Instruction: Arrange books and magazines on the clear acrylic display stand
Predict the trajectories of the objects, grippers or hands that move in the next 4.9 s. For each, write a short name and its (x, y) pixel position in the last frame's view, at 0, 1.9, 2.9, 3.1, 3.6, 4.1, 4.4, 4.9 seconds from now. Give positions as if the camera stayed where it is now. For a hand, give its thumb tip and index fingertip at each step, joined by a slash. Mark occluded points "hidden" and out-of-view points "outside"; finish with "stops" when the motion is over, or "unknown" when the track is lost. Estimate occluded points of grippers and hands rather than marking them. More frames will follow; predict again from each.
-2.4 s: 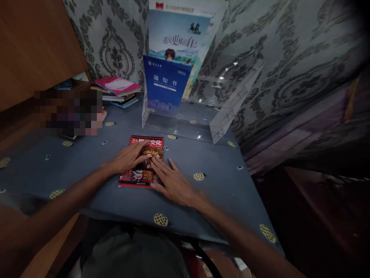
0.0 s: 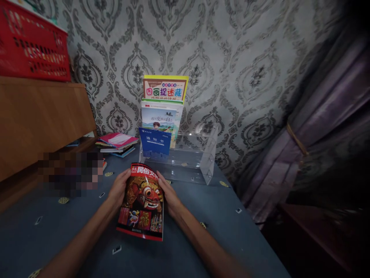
red folk culture book: (143, 201) (158, 139) (157, 141) stops
left hand: (135, 168)/(136, 170) (145, 126)/(146, 128) (143, 135)/(142, 138) (143, 135)/(143, 138) (143, 135)/(143, 137) stops
right hand: (156, 178)/(156, 170) (169, 139)/(166, 137) (170, 145)/(169, 148) (170, 145)/(169, 148) (170, 146)/(169, 148) stops

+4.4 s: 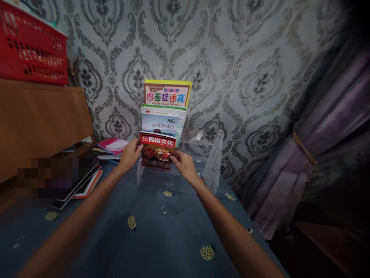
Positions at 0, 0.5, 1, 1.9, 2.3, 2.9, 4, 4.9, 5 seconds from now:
dark blue military sports book: (65, 182) (65, 182) (65, 182) (65, 182) (65, 182) (64, 181) (67, 189) (121, 238) (121, 237)
left hand: (142, 145)/(141, 146) (141, 145)/(141, 145) (141, 147)/(141, 146) (141, 150)/(142, 147) (136, 157)/(137, 152) (81, 173)/(66, 173) (83, 192)/(85, 186) (122, 208)/(121, 199) (121, 207)/(119, 200)
right hand: (171, 156)/(169, 157) (172, 157)/(170, 155) (173, 158)/(171, 157) (172, 160)/(169, 159) (173, 164)/(170, 161) (162, 197)/(156, 195) (160, 203)/(154, 202) (156, 207)/(152, 206) (153, 210)/(150, 207)

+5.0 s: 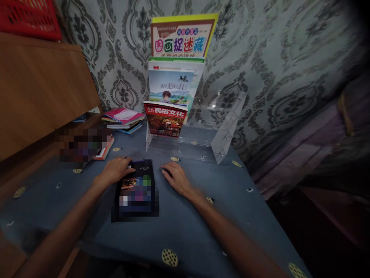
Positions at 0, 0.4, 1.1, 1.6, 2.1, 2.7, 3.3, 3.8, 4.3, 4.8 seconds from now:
dark blue military sports book: (136, 188) (147, 178) (145, 179) (144, 178) (146, 178) (146, 178) (146, 178) (145, 177) (144, 179) (150, 179)
left hand: (134, 168)/(132, 163) (127, 173)/(123, 171) (154, 177)/(157, 168) (133, 170)/(135, 164) (134, 170)/(136, 164) (160, 186)/(163, 175) (162, 195)/(165, 178) (162, 200)/(163, 183) (161, 188)/(159, 188) (138, 149)/(137, 161)
right hand: (162, 171)/(159, 169) (166, 166)/(162, 166) (159, 176)/(154, 172) (145, 176)/(141, 170) (156, 176)/(156, 166) (165, 174)/(161, 166) (169, 203)/(162, 192) (171, 205)/(163, 196) (170, 198)/(169, 178) (167, 180)/(161, 171)

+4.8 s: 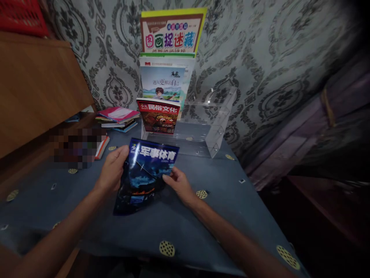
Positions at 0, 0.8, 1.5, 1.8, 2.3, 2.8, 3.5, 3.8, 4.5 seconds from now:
left hand: (132, 146)/(132, 158) (125, 160)/(125, 156) (124, 167)/(122, 152) (124, 169)/(122, 153) (125, 168)/(129, 159) (143, 176)/(136, 163) (153, 176)/(154, 165) (156, 184)/(161, 175) (138, 170)/(145, 165)
right hand: (162, 175)/(157, 166) (151, 169)/(151, 165) (127, 171)/(118, 165) (128, 170)/(122, 162) (153, 162)/(146, 156) (153, 157)/(148, 152) (154, 154)/(149, 151) (154, 155)/(149, 151) (148, 165)/(144, 158)

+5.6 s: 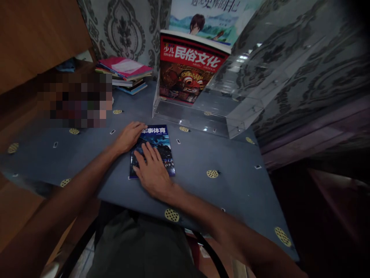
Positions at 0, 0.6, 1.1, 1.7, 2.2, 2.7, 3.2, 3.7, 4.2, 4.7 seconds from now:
dark blue military sports book: (152, 151) (152, 151) (152, 151) (152, 151) (150, 152) (148, 150) (156, 135) (155, 132) (159, 123) (170, 98)
left hand: (142, 130)/(148, 128) (144, 137)/(148, 131) (149, 163)/(150, 149) (143, 153)/(141, 138) (141, 147)/(137, 133) unknown
right hand: (133, 166)/(133, 152) (158, 164)/(156, 151) (158, 164)/(156, 151) (153, 136)/(154, 126) (157, 150)/(160, 137) (159, 147)/(162, 133) (174, 135)/(170, 132) (177, 144)/(169, 143) (175, 133)/(171, 124) (188, 108)/(183, 99)

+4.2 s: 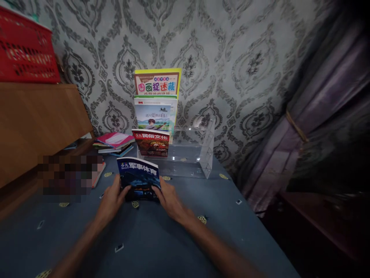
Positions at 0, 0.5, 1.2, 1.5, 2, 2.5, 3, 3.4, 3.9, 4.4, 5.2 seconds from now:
dark blue military sports book: (139, 180) (146, 159) (156, 126) (155, 129) (153, 139) (153, 140) stops
left hand: (130, 185)/(126, 181) (137, 164)/(133, 160) (143, 135)/(138, 126) (144, 135)/(140, 127) (142, 144)/(139, 141) (143, 144)/(139, 138) (141, 142)/(140, 140) (141, 142)/(140, 138) (141, 142)/(140, 139) (140, 144)/(139, 142) (126, 164)/(128, 159)
right hand: (153, 186)/(149, 179) (159, 164)/(155, 159) (169, 133)/(166, 128) (168, 136)/(166, 131) (167, 143)/(166, 142) (166, 144)/(169, 141) (166, 144)/(166, 139) (165, 144)/(166, 138) (165, 145)/(166, 141) (165, 146)/(165, 145) (168, 159)/(172, 146)

